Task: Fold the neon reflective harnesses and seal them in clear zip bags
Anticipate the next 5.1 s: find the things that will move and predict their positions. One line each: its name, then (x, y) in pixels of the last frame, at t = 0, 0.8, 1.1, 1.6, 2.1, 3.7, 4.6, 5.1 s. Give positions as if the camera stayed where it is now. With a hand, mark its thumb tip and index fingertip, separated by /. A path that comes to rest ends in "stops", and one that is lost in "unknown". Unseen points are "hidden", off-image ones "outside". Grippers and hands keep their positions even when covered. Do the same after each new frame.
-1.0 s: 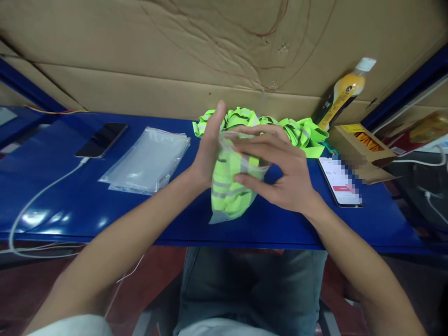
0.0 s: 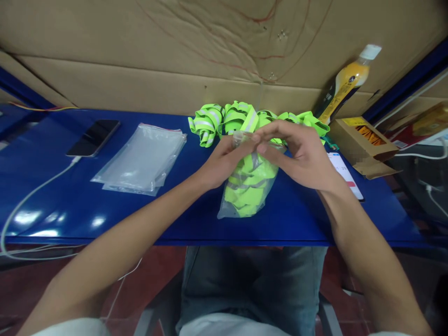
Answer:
clear zip bag filled with a neon harness: (248, 177) (248, 174) (256, 158) (265, 142) (265, 152) (261, 163) (254, 152) (241, 146)
right hand: (253, 149)/(253, 149) (252, 146)/(265, 156) (265, 130)/(273, 137) (266, 130)/(264, 128) (265, 131)/(269, 121) (286, 150)/(293, 150) (251, 173)/(247, 156) (251, 145)/(246, 130)

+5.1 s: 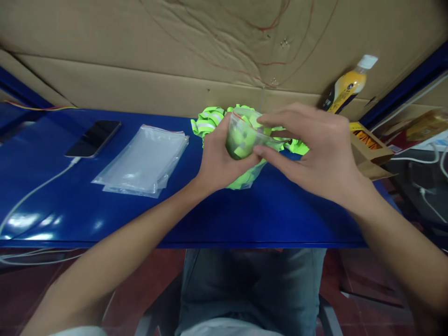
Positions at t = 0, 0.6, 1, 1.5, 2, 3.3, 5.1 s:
clear zip bag filled with a neon harness: (246, 149) (242, 155) (242, 165) (239, 161) (243, 157) (293, 164) (134, 147)
stack of empty clear zip bags: (143, 161) (143, 161) (143, 161) (143, 161) (143, 161) (143, 161) (179, 190)
left hand: (268, 151)/(250, 130) (270, 146)/(251, 131) (268, 144)/(250, 144) (244, 116)/(233, 139) unknown
right hand: (258, 149)/(253, 135) (235, 140)/(249, 146) (245, 133)/(265, 156) (244, 134)/(252, 147) (261, 132)/(269, 138) (286, 168)/(287, 157) (185, 229)/(170, 202)

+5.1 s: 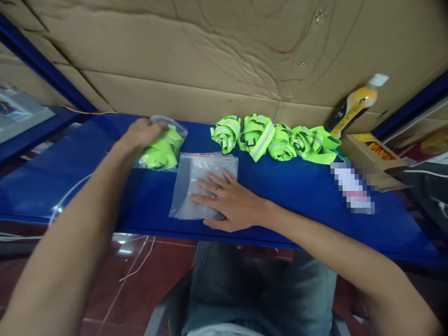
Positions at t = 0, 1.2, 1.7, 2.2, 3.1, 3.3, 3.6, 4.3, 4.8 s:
stack of empty clear zip bags: (204, 186) (225, 183) stops
neon reflective harness with black buckle: (316, 145) (316, 145) (311, 143) (310, 144) (309, 57) (294, 59) (310, 54) (316, 41) (280, 76)
left hand: (178, 122)/(157, 128) (237, 159)/(233, 144) (240, 176)/(240, 161) (288, 138)/(289, 145) (295, 35)/(291, 50) (292, 32)/(287, 50) (322, 23)/(307, 46) (296, 4)/(287, 25) (268, 53)/(274, 48)
right hand: (205, 223)/(192, 198) (241, 167)/(242, 172) (309, 136)/(312, 131) (305, 126)/(308, 130) (341, 14)/(362, 75) (307, 58)/(320, 93) (298, 82)/(307, 55) (310, 67)/(323, 71) (341, 54)/(343, 46)

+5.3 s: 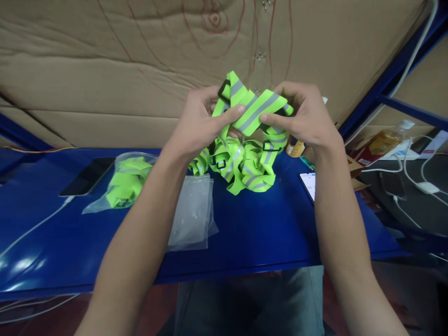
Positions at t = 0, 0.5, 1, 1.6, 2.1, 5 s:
neon reflective harness with black buckle: (252, 131) (233, 117) (261, 144) (257, 138) (253, 115) (221, 187)
left hand: (253, 100)/(245, 107) (216, 81)/(209, 85) (253, 113)/(246, 66) (231, 103)/(234, 93) (226, 86)/(220, 86) outside/(59, 10)
right hand: (253, 120)/(271, 110) (256, 134)/(268, 124) (261, 88)/(270, 111) (253, 69)/(271, 109) (288, 50)/(281, 88) (381, 56)/(388, 33)

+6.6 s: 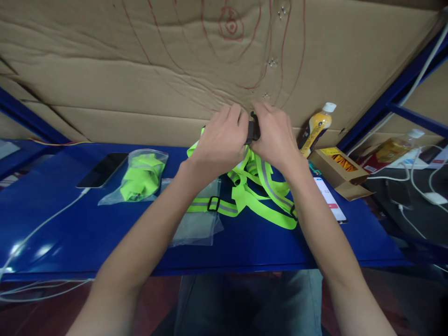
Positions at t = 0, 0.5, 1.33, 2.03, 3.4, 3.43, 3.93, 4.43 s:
neon reflective harness with black buckle: (252, 179) (251, 170) (250, 158) (238, 160) (230, 149) (230, 149) (235, 153) (242, 141)
left hand: (238, 137)/(245, 129) (249, 145)/(254, 124) unknown
right hand: (243, 134)/(240, 112) (253, 126)/(257, 121) (280, 98)/(280, 98) (245, 122)/(229, 116) (261, 112)/(246, 106) (258, 116)/(244, 106) (251, 134)/(250, 123) (268, 112)/(240, 104)

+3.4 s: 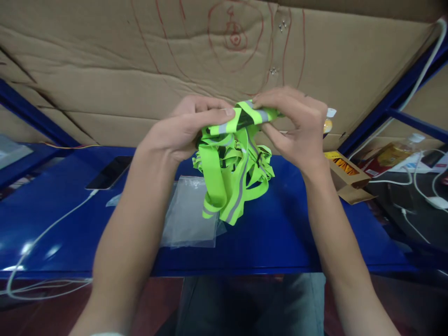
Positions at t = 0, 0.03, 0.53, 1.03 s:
neon reflective harness with black buckle: (233, 154) (233, 154) (238, 157) (244, 146)
left hand: (248, 116)/(236, 122) (248, 120)/(237, 122) (248, 140)/(246, 128) unknown
right hand: (262, 119)/(248, 114) (260, 123)/(247, 114) (253, 139)/(252, 129) (269, 119)/(243, 112)

